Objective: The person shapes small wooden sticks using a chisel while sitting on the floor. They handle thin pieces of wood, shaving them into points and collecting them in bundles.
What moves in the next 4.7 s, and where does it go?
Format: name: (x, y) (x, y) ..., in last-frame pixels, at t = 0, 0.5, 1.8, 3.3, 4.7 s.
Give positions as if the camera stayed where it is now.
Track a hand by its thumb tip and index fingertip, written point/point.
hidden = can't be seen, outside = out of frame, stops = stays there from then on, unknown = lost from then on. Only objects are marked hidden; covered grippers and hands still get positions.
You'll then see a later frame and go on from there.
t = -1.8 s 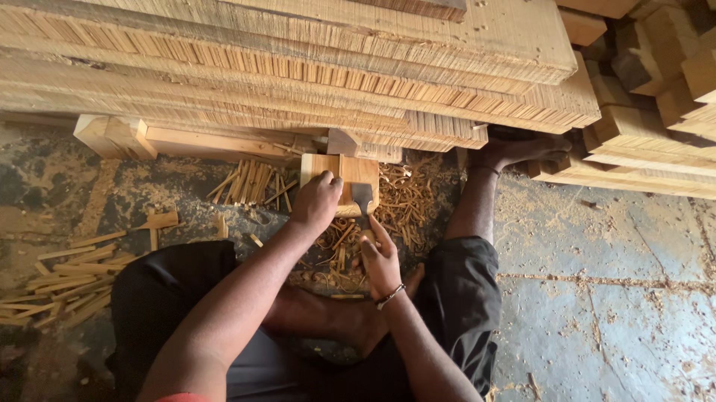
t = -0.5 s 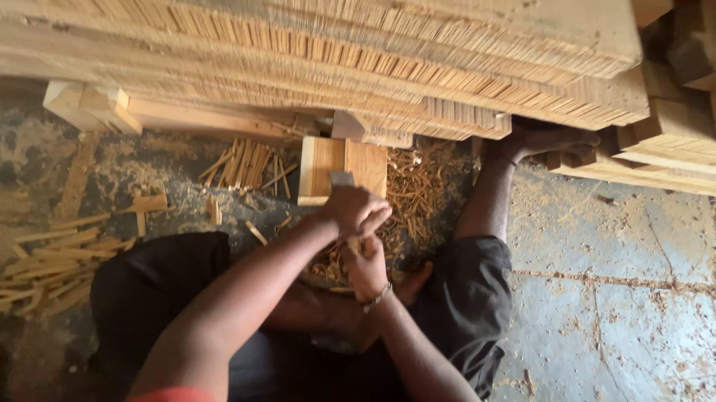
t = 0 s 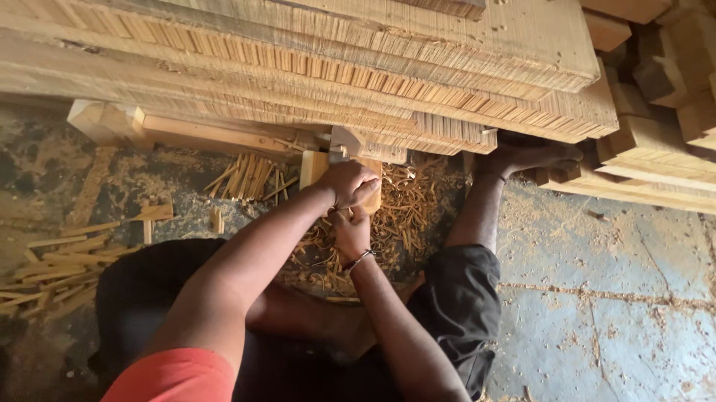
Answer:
wide chisel with wooden handle: (348, 185) (341, 189) (354, 209) (368, 208) (350, 237)
thin wooden stick: hidden hidden (327, 160) (335, 170) (345, 175)
left hand: (379, 183)/(373, 184) (337, 191)/(328, 175) (325, 170)/(321, 169) (336, 188)/(335, 181) (384, 239)/(379, 239)
right hand: (332, 211)/(334, 204) (347, 205)/(343, 181) (352, 233)/(357, 205) (364, 230)/(376, 203) (344, 270)/(343, 256)

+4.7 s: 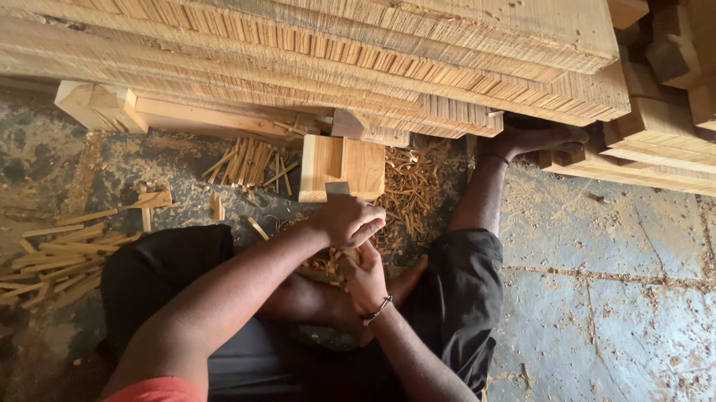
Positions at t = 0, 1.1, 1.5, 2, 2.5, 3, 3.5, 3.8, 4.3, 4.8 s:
wide chisel with wooden handle: (347, 222) (364, 177) (391, 186) (375, 188) (379, 183) (370, 193) (364, 205) (354, 219) (344, 215) (349, 173)
thin wooden stick: (342, 157) (345, 156) (346, 155) (283, 136) (329, 153) (345, 152) (341, 152) stops
left hand: (382, 225)/(377, 224) (351, 151)/(353, 159) (352, 178)/(336, 154) (271, 153)/(267, 153) (317, 158)/(311, 157) (339, 173)/(332, 169) (337, 173)/(337, 162) (384, 224)/(378, 225) (384, 220)/(380, 219) (389, 169)/(381, 173)
right hand: (341, 256)/(340, 242) (367, 197)/(368, 173) (399, 207)/(399, 178) (366, 205)/(379, 182) (373, 208)/(378, 187) (364, 219)/(376, 195) (358, 230)/(371, 204) (346, 251)/(350, 237) (339, 246)/(343, 236) (339, 198)/(344, 186)

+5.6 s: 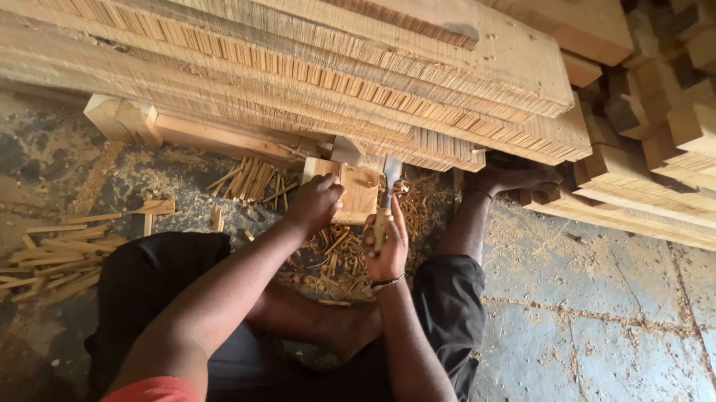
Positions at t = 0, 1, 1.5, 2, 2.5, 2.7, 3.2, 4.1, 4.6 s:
wide chisel with wooden handle: (386, 199) (343, 235) (345, 220) (353, 187) (354, 196) (393, 203) (392, 204) (360, 232) (347, 234)
left hand: (335, 200)/(338, 193) (374, 242)/(366, 245) (379, 220)/(376, 220) (384, 179)/(382, 179) (334, 188)/(337, 180) (340, 201)/(342, 189) (344, 205)/(353, 206) (350, 206)/(349, 193) (378, 233)/(371, 236)
right hand: (387, 219)/(393, 195) (332, 264)/(336, 258) (336, 247)/(336, 241) (341, 205)/(340, 199) (364, 208)/(357, 190) (397, 216)/(396, 196) (394, 219)/(399, 201) (357, 252)/(368, 228) (339, 258)/(340, 252)

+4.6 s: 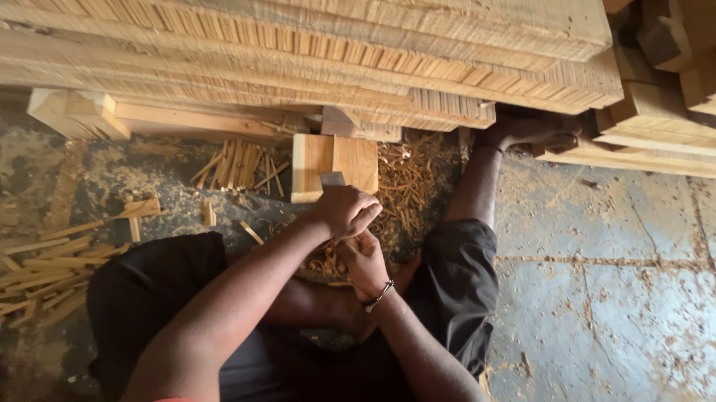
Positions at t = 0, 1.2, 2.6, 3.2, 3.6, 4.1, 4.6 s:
wide chisel with wooden handle: (343, 213) (336, 164) (362, 185) (347, 196) (340, 192) (343, 169) (376, 178)
left hand: (378, 209)/(370, 211) (313, 153)/(313, 139) (334, 178)/(331, 162) (372, 195)/(367, 198) (375, 187)/(372, 187) (381, 154)/(380, 156) (324, 149)/(332, 147)
right hand: (338, 241)/(338, 234) (340, 177)/(333, 158) (364, 203)/(369, 181) (339, 224)/(342, 204) (335, 222)/(334, 217) (333, 195)/(333, 183) (388, 192)/(379, 166)

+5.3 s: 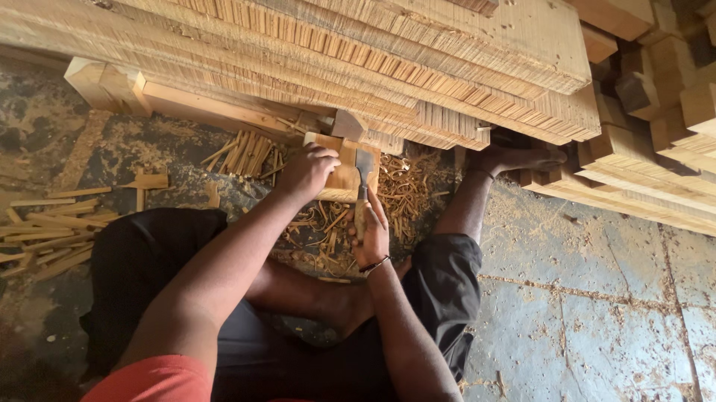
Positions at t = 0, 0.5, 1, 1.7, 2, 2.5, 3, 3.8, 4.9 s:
wide chisel with wooden handle: (362, 191) (356, 192) (346, 192) (348, 174) (398, 190) (360, 202) (348, 198) (364, 216) (375, 207)
thin wooden stick: (339, 153) (342, 154) (344, 148) (344, 153) (344, 156) (301, 155) hidden hidden hidden
left hand: (331, 159)/(335, 159) (336, 163)/(342, 160) (382, 189)/(377, 190) (365, 137)/(366, 148) (341, 144)/(333, 147) (284, 164)/(285, 162) (244, 123)/(246, 122) (126, 181)/(120, 178) (78, 192)/(79, 195)
right hand: (367, 206)/(368, 186) (354, 211)/(362, 191) (336, 218)/(338, 211) (341, 194)/(348, 172) (388, 216)/(403, 188) (355, 227)/(365, 199) (345, 225)/(354, 200) (356, 240)/(370, 218) (365, 229)/(379, 208)

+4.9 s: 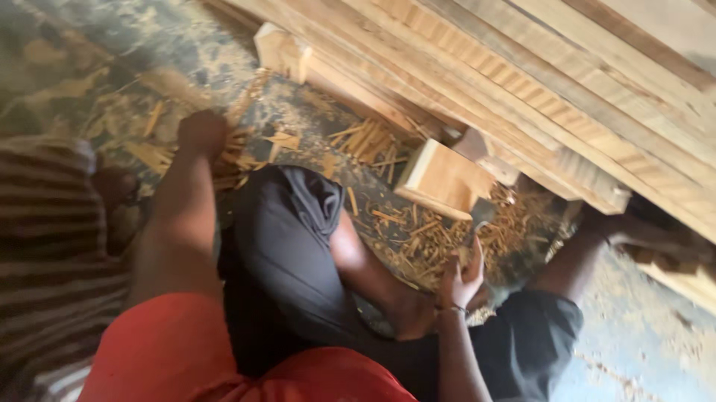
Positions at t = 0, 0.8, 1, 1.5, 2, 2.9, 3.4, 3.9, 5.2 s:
wide chisel with wooden handle: (471, 236) (457, 238) (459, 236) (464, 233) (464, 235) (463, 240) (450, 249) (436, 238) (452, 196)
thin wooden stick: hidden (429, 165) (448, 192) (451, 187) (459, 195) (464, 183) (472, 182) (472, 182) hidden
left hand: (217, 128)/(216, 130) (417, 169)/(418, 166) (441, 187)/(439, 188) (445, 186)/(441, 187) (436, 213)/(440, 207) (444, 198)/(448, 192) (469, 217)/(466, 213) (476, 255)/(469, 251) (459, 191)/(455, 204)
right hand: (454, 253)/(474, 238) (445, 256)/(466, 241) (447, 258)/(461, 242) (454, 258)/(468, 241) (454, 256)/(468, 239) (453, 258)/(467, 242) (432, 274)/(458, 248) (419, 266)/(423, 257) (431, 219)/(446, 200)

